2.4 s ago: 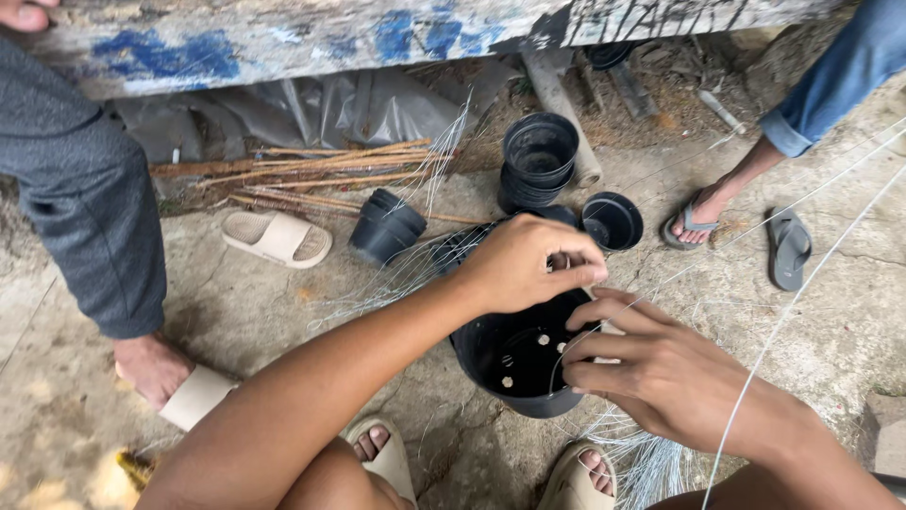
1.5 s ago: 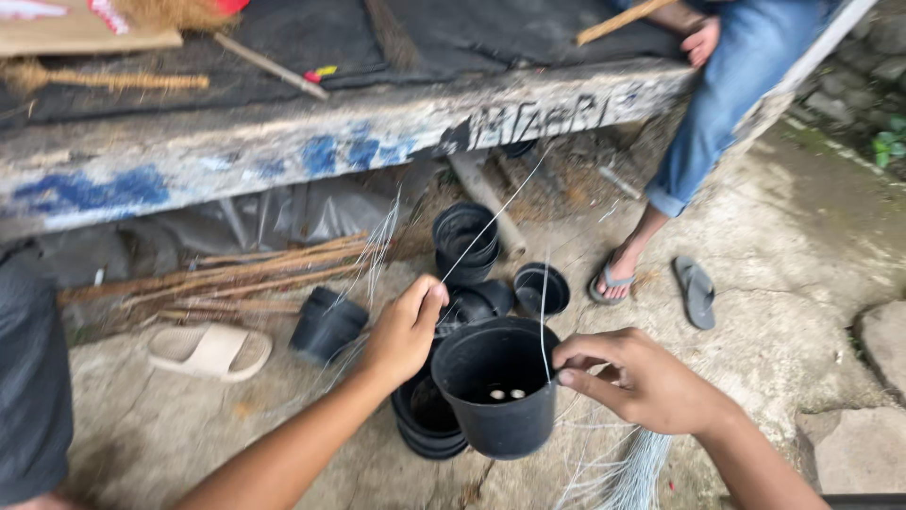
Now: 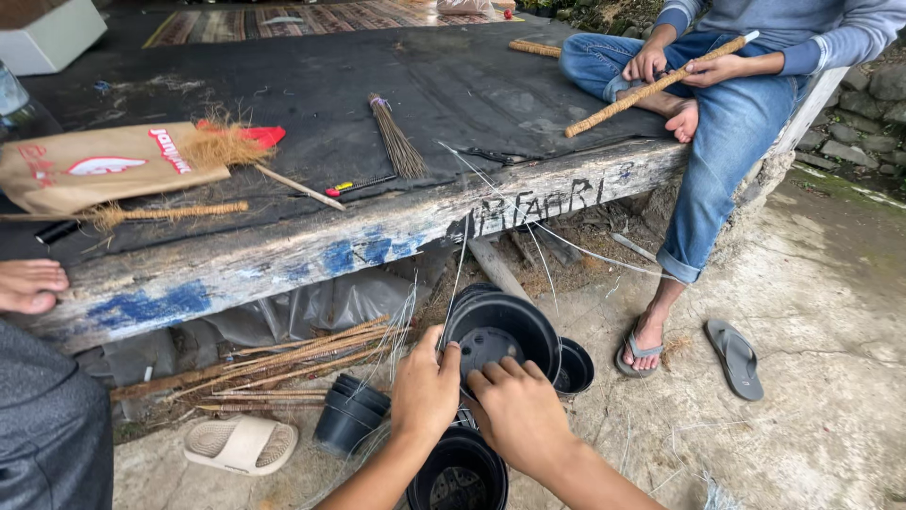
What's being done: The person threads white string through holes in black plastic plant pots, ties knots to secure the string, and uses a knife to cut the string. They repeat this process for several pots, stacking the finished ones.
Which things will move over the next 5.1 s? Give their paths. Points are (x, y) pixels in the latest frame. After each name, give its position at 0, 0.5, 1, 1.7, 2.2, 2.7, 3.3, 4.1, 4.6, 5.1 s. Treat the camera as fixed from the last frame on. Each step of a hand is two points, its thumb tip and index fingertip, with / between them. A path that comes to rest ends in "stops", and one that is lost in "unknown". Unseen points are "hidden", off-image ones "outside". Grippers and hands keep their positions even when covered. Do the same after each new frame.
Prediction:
black plastic pot with hanger wires: (500, 344) (466, 359) (428, 369) (406, 439) (433, 451) (465, 480) (490, 487) (505, 475) (510, 455) (525, 445)
thin white wire: (459, 276) (421, 292) (392, 322) (351, 372) (403, 363) (416, 370) (420, 373) (435, 366) (430, 357) (448, 351)
left hand: (454, 342)/(443, 328) (402, 369)/(424, 371) (380, 430)/(397, 414) (361, 415)/(372, 393) (417, 452)/(427, 381) (430, 421)/(438, 381) (447, 400)/(452, 398) (461, 400)/(465, 412) (465, 395)/(471, 400) (481, 390)/(486, 398)
right hand: (471, 403)/(481, 389) (436, 401)/(444, 397) (402, 426)/(410, 415) (399, 463)/(408, 448) (428, 461)/(435, 446) (437, 467)/(440, 435) (460, 432)/(456, 429) (467, 426)/(465, 418) (483, 410)/(473, 397) (500, 409)/(480, 389)

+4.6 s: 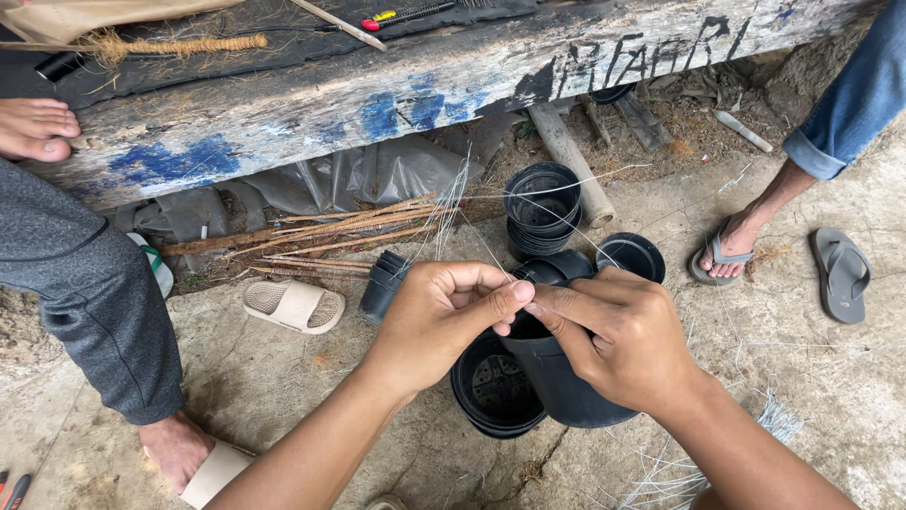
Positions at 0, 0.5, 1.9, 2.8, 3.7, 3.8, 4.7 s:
black plastic pot with hanger wires: (569, 364) (588, 356) (553, 344) (541, 290) (551, 284) (554, 283) (558, 288)
thin white wire: (484, 245) (507, 240) (536, 205) (509, 175) (535, 181) (539, 176) (551, 187)
left hand: (524, 294)/(529, 299) (544, 291)/(548, 299) (546, 256)/(539, 255) (505, 263)/(508, 265) (524, 272)/(518, 270) (521, 272)/(517, 270) (522, 277)/(516, 278)
right hand: (543, 311)/(532, 296) (562, 313)/(541, 289) (595, 232)/(569, 260) (555, 292)/(557, 286) (561, 298)/(561, 286) (562, 298)/(562, 289) (554, 315)/(556, 301)

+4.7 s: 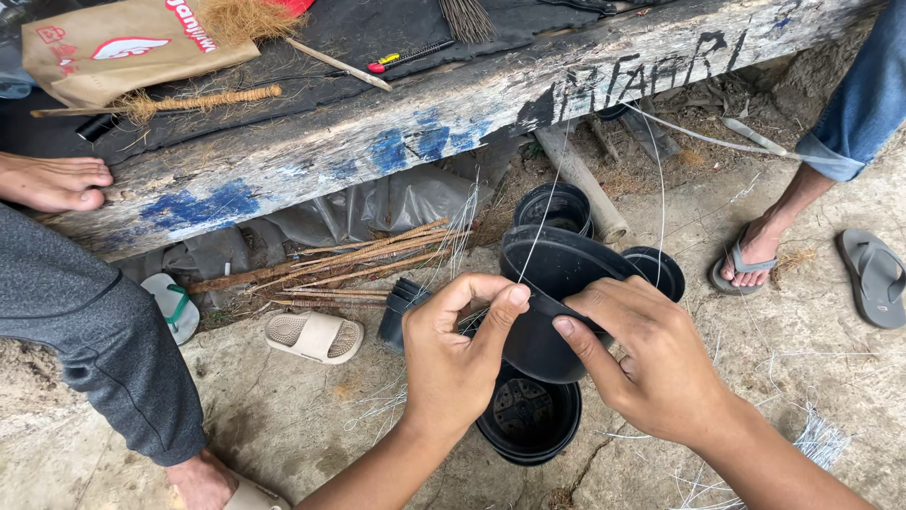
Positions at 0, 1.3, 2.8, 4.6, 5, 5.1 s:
black plastic pot with hanger wires: (563, 302) (553, 322) (535, 345) hidden hidden (674, 294)
thin white wire: (549, 203) (555, 218) (522, 256) hidden hidden (659, 140)
left hand: (526, 293)/(520, 294) (528, 305)/(525, 310) (508, 350)/(510, 332) unknown
right hand: (562, 329)/(563, 315) (555, 336)/(554, 323) (546, 348)/(547, 340) unknown

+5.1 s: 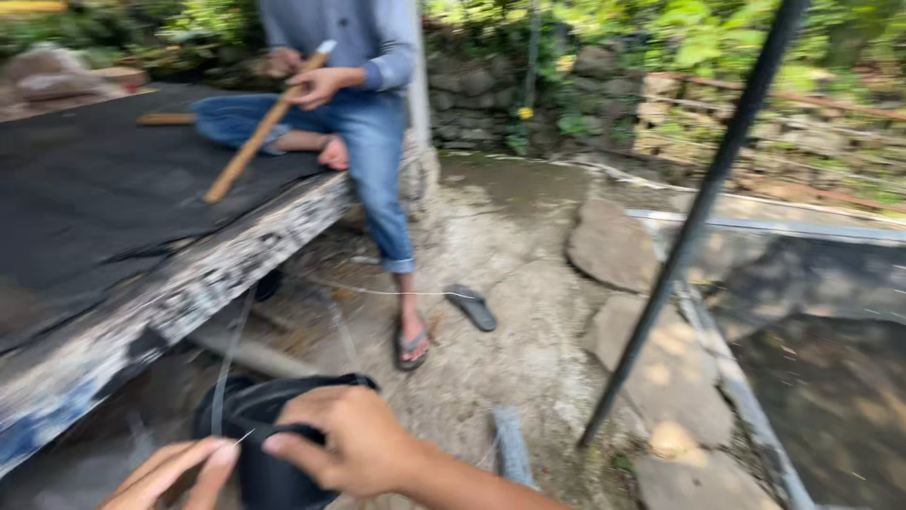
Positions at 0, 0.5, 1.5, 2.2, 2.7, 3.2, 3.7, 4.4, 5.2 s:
black plastic pot with hanger wires: (290, 439) (210, 471) (234, 413) (233, 416) (243, 419) (239, 420) (213, 444) (210, 470) (217, 490)
thin white wire: (229, 354) (157, 380) (205, 364) (177, 353) (185, 339) (164, 366) (112, 426) (127, 454) (94, 487)
left hand: (228, 433)/(222, 422) (142, 487)/(131, 477) (184, 472)/(172, 464) (167, 472)/(160, 453) (188, 467)/(184, 449) (198, 497)/(191, 471) outside outside outside
right hand: (255, 452)/(269, 437) (222, 472)/(235, 453) (229, 467)/(237, 451) (227, 476)/(232, 463) (230, 477)/(236, 465) (235, 497)/(231, 482) outside outside outside

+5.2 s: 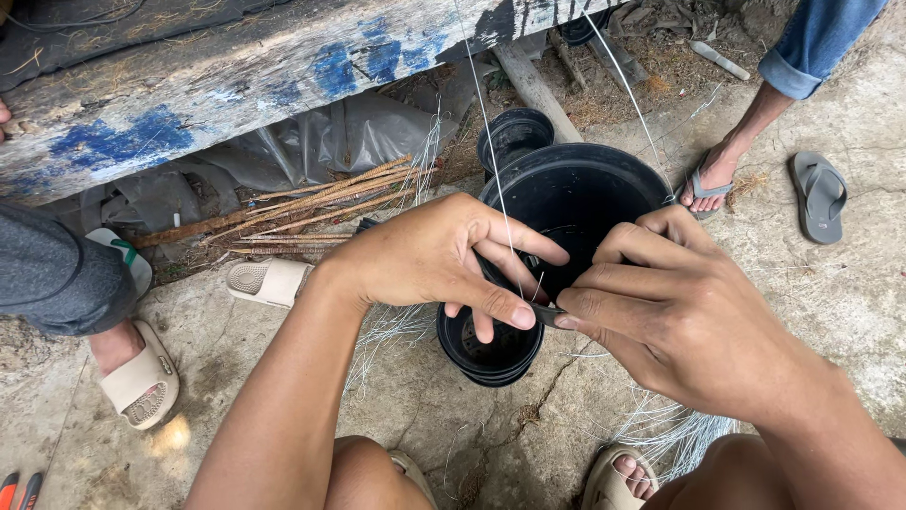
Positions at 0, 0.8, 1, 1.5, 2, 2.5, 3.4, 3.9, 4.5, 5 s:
black plastic pot with hanger wires: (578, 227) (601, 231) (604, 227) (617, 220) (622, 227) (624, 232) (615, 244) (636, 217) (642, 217) (613, 241)
thin white wire: (488, 142) (521, 144) (497, 147) (511, 149) (534, 147) (565, 149) (569, 142) (618, 113) (612, 107) (584, 144)
left hand: (530, 318)/(561, 258) (554, 309)/(548, 257) (554, 324)/(561, 280) (567, 321)/(562, 288) (577, 310)/(567, 285) (580, 310)/(569, 290) (585, 303)/(566, 289) (590, 237)/(585, 225) (575, 227)/(579, 224) (576, 270)/(577, 274)
right hand: (571, 341)/(570, 320) (592, 325)/(588, 307) (589, 340)/(583, 317) (597, 334)/(591, 310) (611, 324)/(599, 298) (611, 326)/(604, 303) (606, 318)/(608, 293) (617, 275)/(626, 257) (613, 266)/(627, 254) (618, 310)/(621, 288)

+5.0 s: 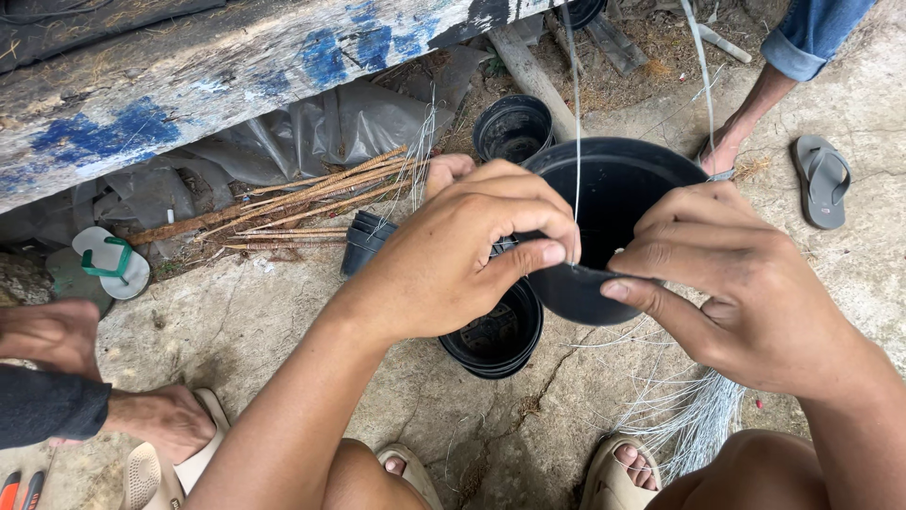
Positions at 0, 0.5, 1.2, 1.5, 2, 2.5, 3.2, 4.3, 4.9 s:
black plastic pot with hanger wires: (609, 229) (581, 240) (591, 238) (581, 239) (583, 235) (637, 168) (620, 170) (582, 204) (505, 293)
thin white wire: (578, 127) (538, 156) (514, 162) (468, 165) (546, 139) (608, 83) (550, 101) (545, 114) (418, 205)
left hand: (570, 260)/(571, 264) (558, 244)/(574, 240) (568, 296)/(570, 297) (566, 313)/(572, 304) (577, 267)/(561, 255) (593, 234)/(575, 212) (565, 251)/(562, 243) (513, 171)/(504, 168) (430, 120)/(400, 53)
right hand: (614, 301)/(618, 279) (610, 305)/(611, 283) (617, 325)/(607, 308) (618, 328)/(599, 309) (619, 297)/(615, 281) (622, 244)/(631, 225) (607, 267)/(600, 242) (618, 267)/(599, 243) (599, 354)/(574, 340)

